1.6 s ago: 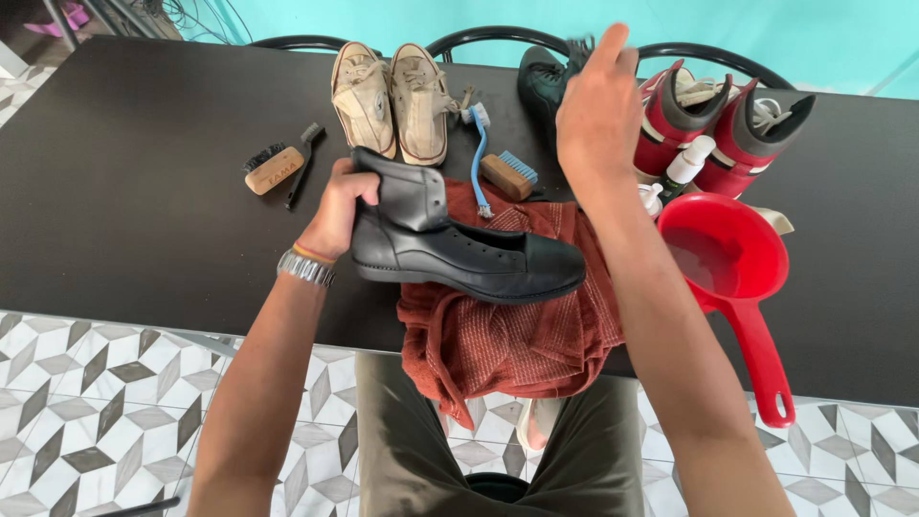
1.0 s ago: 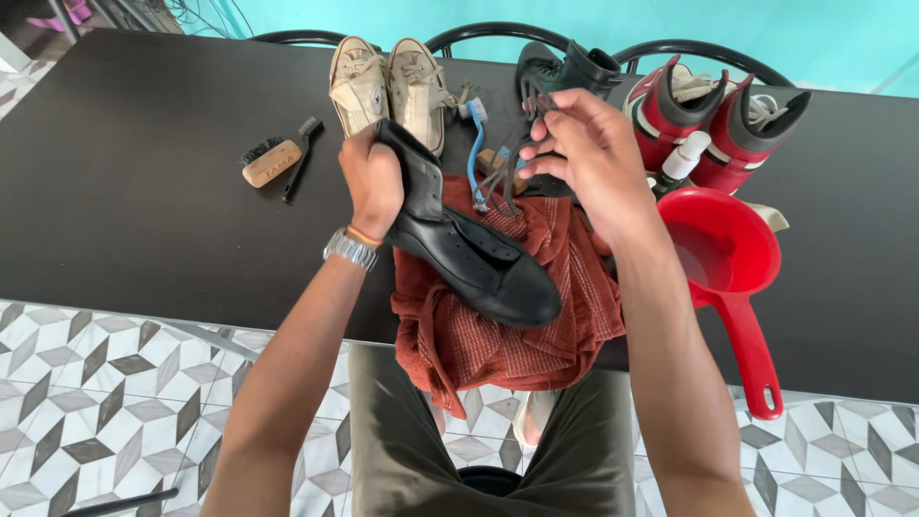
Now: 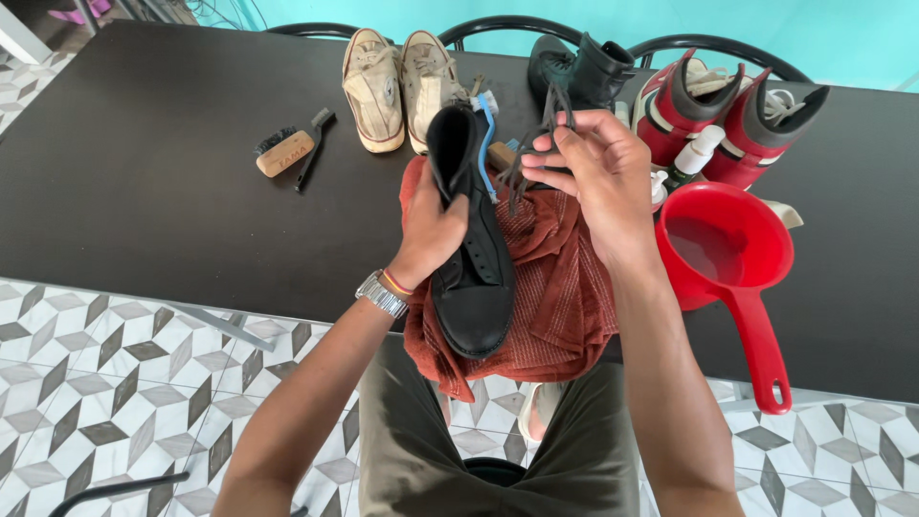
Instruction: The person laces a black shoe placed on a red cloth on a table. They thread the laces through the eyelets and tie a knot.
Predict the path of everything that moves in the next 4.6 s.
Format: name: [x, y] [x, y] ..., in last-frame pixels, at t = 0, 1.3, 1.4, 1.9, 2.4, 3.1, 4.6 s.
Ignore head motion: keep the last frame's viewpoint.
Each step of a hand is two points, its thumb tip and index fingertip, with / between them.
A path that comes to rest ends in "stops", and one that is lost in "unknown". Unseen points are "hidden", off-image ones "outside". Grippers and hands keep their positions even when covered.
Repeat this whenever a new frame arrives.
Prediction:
black leather boot: [468, 237] [508, 207] stops
dark shoelace: [537, 146] [537, 153] [540, 166] [514, 216] [513, 215] [519, 208] [529, 231]
left hand: [465, 200]/[453, 158] [522, 219]/[527, 223] [515, 209]/[528, 216] [494, 217]/[501, 227] [513, 224]/[512, 236] [521, 219]/[522, 209] [338, 109]/[341, 126]
right hand: [562, 130]/[554, 121] [571, 136]/[564, 126] [569, 143]/[580, 122] [492, 257]/[501, 240] [514, 247]/[515, 240] [518, 233]/[518, 220] [609, 197]/[584, 192]

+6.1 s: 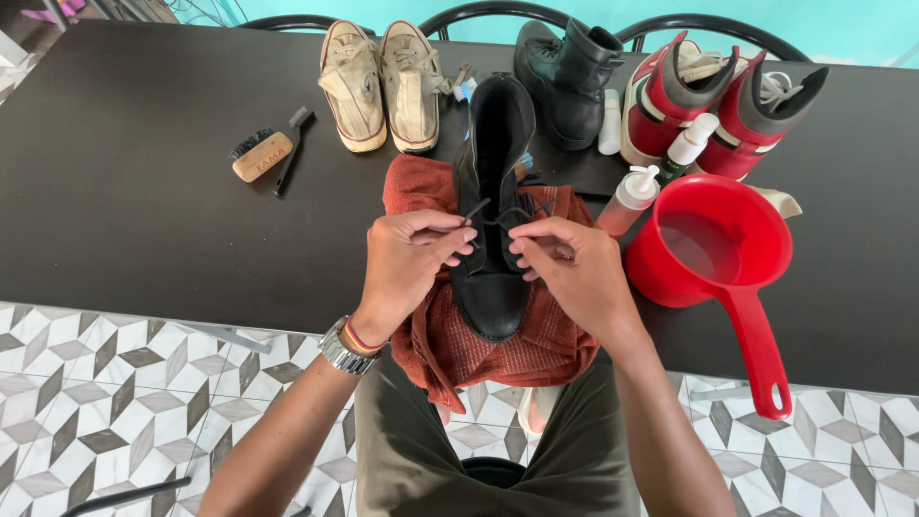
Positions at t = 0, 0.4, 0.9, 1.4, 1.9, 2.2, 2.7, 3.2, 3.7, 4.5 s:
dark shoelace: [503, 215] [505, 218] [503, 217] [509, 219] [515, 229] [523, 227] [537, 234] [530, 225] [537, 225] [551, 226]
left hand: [468, 235]/[468, 222] [471, 238]/[471, 225] [480, 246]/[476, 230] [482, 265]/[466, 251] [488, 261]/[494, 260] [491, 263]/[508, 264] [505, 260]/[505, 251] [518, 229]/[518, 239] [509, 217]/[513, 226] [547, 206]/[553, 210]
right hand: [521, 246]/[509, 233] [493, 255]/[488, 244] [486, 255]/[486, 241] [497, 259]/[495, 251] [544, 242]/[521, 230] [550, 242]/[536, 217] [559, 240]/[545, 222] [561, 226]/[551, 205] [567, 256]/[570, 236] [523, 238]/[530, 229]

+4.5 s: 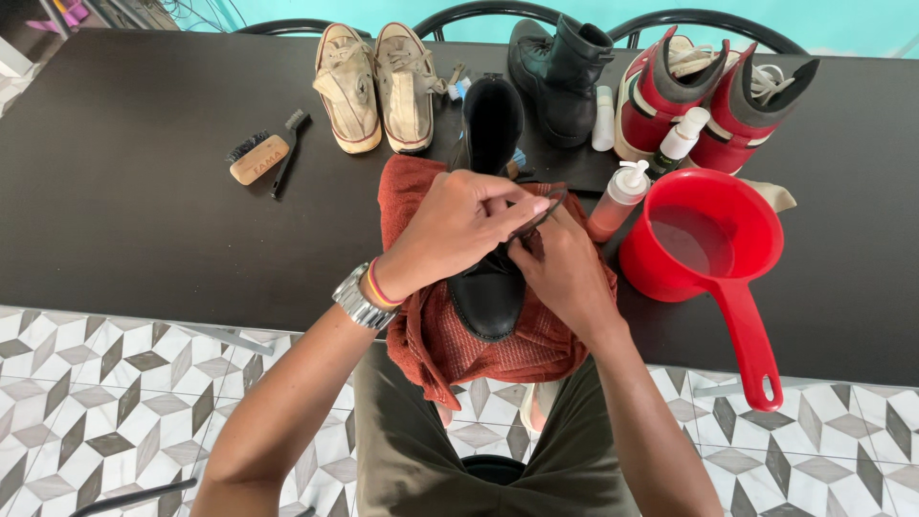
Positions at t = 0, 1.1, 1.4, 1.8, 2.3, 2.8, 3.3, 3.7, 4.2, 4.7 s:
dark shoelace: [537, 221] [539, 220] [558, 241] [548, 246] [532, 227] [537, 229] [521, 226] [506, 221] [505, 225] [498, 204]
left hand: [530, 200]/[537, 205] [498, 172]/[503, 163] [522, 234]/[563, 190] [536, 241]/[547, 235] [504, 223]/[507, 224] [500, 223]/[503, 221] [505, 228]/[512, 221] [491, 257]/[495, 251] [499, 246]/[504, 240] [493, 254]/[494, 254]
right hand: [511, 234]/[518, 225] [560, 262]/[555, 255] [582, 247]/[584, 247] [561, 243]/[554, 242] [560, 232]/[551, 228] [579, 235]/[573, 216] [528, 236]/[526, 223] [524, 251]/[521, 239] [520, 249]/[514, 242] [532, 211]/[531, 195]

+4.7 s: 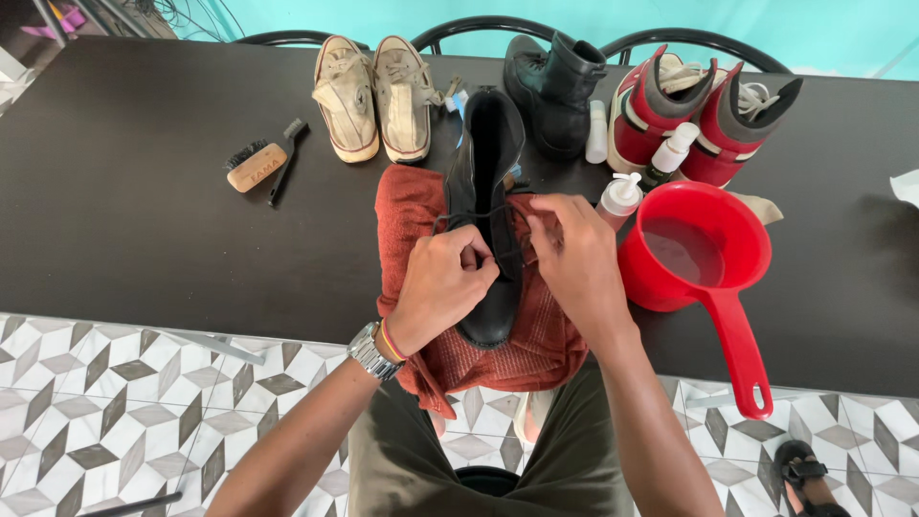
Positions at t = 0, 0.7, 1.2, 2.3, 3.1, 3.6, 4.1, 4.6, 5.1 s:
dark shoelace: [495, 215] [470, 235] [493, 235] [496, 237] [494, 238] [485, 239] [506, 237] [500, 249] [499, 253]
left hand: [490, 265]/[491, 264] [441, 254]/[443, 257] [457, 251]/[451, 240] [472, 270]/[478, 264] [466, 239]/[466, 238] [468, 245]/[472, 241] [466, 258]/[466, 240] [499, 243]/[502, 227] [464, 228]/[475, 202]
right hand: [529, 223]/[528, 208] [500, 229]/[485, 203] [514, 259]/[503, 255] [504, 246]/[503, 250] [484, 250]/[480, 238] [478, 241]/[476, 224] [548, 199]/[546, 197] [495, 235]/[491, 222] [513, 282]/[512, 273]

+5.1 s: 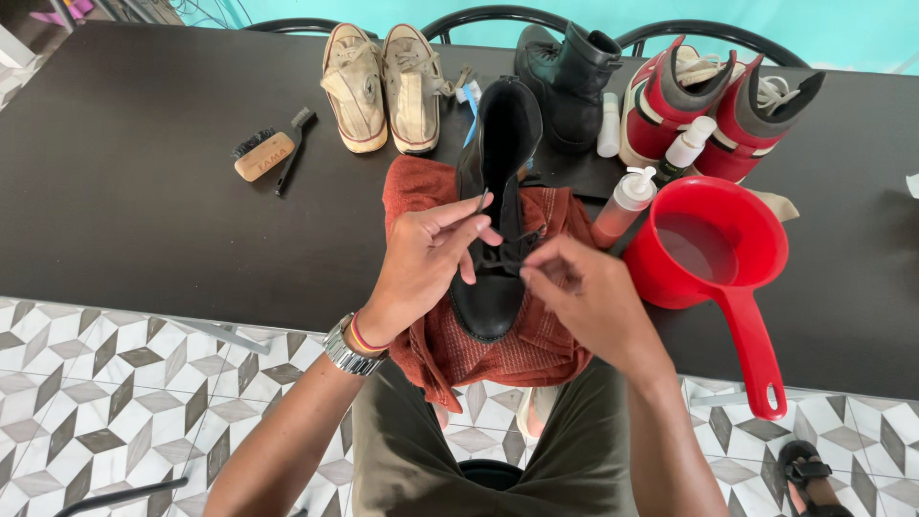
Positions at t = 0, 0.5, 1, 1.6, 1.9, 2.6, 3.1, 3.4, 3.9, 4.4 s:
dark shoelace: [513, 247] [525, 240] [523, 239] [529, 249] [524, 242] [522, 241] [530, 238] [517, 255] [529, 205] [527, 208]
left hand: [477, 221]/[489, 194] [517, 218]/[516, 203] [517, 218]/[516, 209] [510, 247]/[510, 254] [501, 223]/[503, 233] [506, 175]/[509, 201] [521, 226]/[527, 211] [509, 271]/[512, 239] [517, 221]/[515, 225] [518, 175]/[524, 165]
right hand: [526, 277]/[525, 268] [524, 206]/[522, 201] [518, 208]/[512, 210] [573, 99]/[554, 98] [523, 152]/[516, 144] [528, 149]/[524, 136] [517, 155]/[516, 134] [535, 112]/[529, 93] [529, 53]/[531, 38] [520, 76]/[525, 59]

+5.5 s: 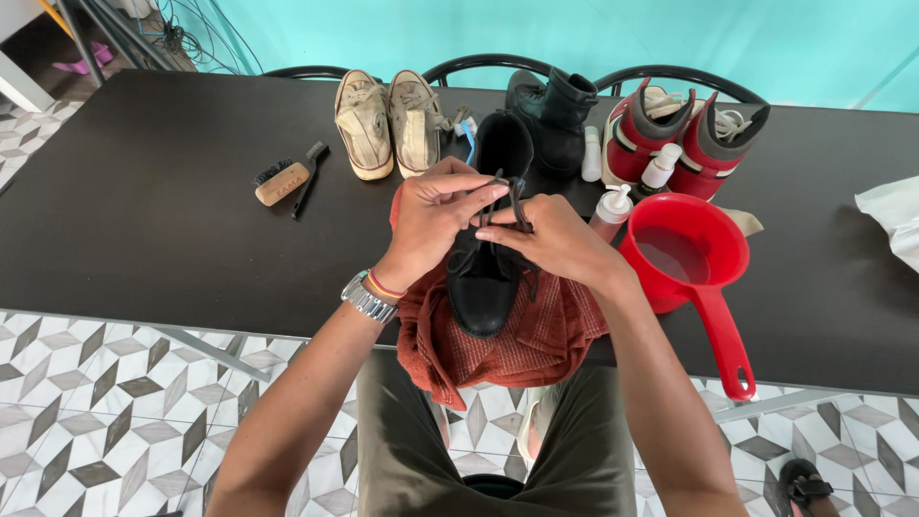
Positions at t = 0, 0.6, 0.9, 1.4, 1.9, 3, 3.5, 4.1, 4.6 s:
dark shoelace: [513, 215] [513, 198] [548, 121] [526, 155] [524, 208] [522, 177] [534, 185] [536, 173] [537, 171]
left hand: [503, 193]/[500, 178] [510, 277]/[504, 236] [502, 278]/[494, 246] [522, 212]/[520, 208] [520, 210]/[520, 206] [517, 284]/[493, 220] [515, 282]/[495, 250] [512, 285]/[497, 239] [511, 286]/[495, 241]
right hand: [486, 234]/[485, 242] [503, 158]/[513, 187] [555, 62]/[538, 69] [531, 77]/[514, 99] [503, 239]/[525, 242] [510, 179]/[525, 208] [521, 186]/[537, 219] [525, 160]/[537, 192] [530, 156]/[528, 172]

